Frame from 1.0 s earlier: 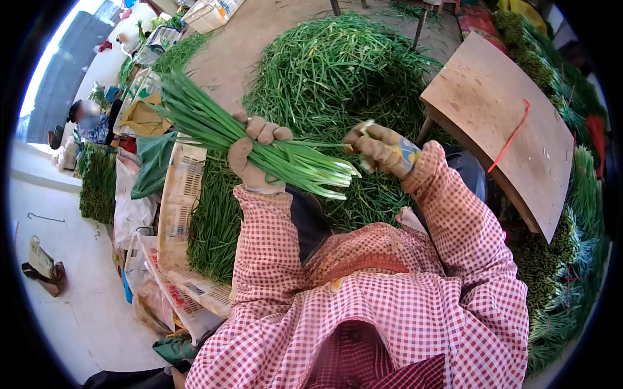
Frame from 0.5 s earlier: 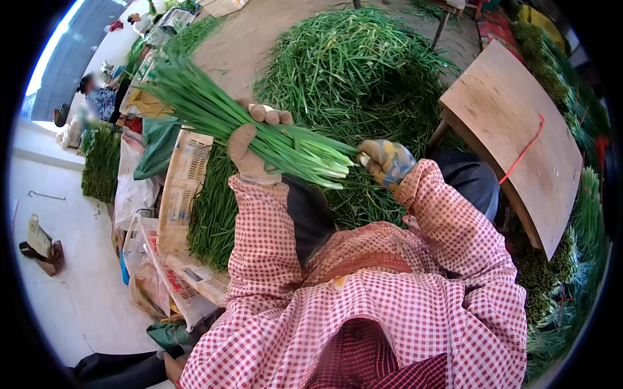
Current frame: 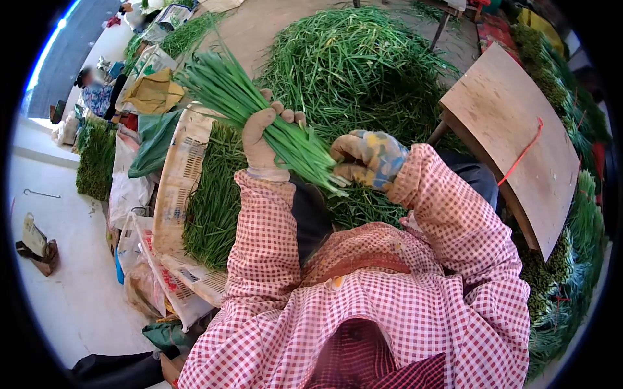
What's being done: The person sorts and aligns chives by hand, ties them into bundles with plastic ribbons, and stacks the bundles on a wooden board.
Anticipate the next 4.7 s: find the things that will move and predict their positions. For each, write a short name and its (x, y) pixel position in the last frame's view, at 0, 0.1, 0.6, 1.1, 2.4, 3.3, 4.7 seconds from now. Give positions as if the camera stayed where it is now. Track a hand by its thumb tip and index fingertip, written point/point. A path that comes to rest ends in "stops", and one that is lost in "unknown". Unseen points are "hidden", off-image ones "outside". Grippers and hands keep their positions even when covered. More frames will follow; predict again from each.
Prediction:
bunch of green chives: (261, 121) (265, 119) (291, 112) (250, 117) (335, 111) (352, 122) (366, 124)
left hand: (266, 111)/(266, 92) (267, 106)/(268, 94) (267, 91)/(277, 90) (241, 106)/(236, 94) (370, 153)/(372, 141) (365, 178)/(365, 167) (337, 211)/(332, 189)
right hand: (338, 174)/(332, 149) (343, 170)/(341, 155) (316, 156)/(321, 122) (406, 113)/(393, 97) (351, 176)/(366, 133) (372, 140)/(375, 133) (356, 152)/(351, 141)

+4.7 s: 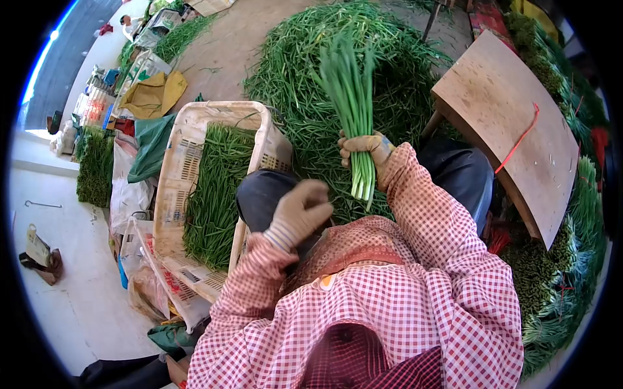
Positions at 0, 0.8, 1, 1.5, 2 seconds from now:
bunch of green chives: (356, 117) (286, 110) (290, 115) (431, 88) (503, 105)
left hand: (331, 205)/(325, 184) (254, 100)/(271, 78) (274, 104)/(279, 84) (428, 63)/(436, 59) (325, 39)/(330, 41)
right hand: (346, 145)/(342, 134) (417, 106)/(408, 83) (394, 126)/(400, 98) (484, 151)/(482, 113) (539, 175)/(540, 147)

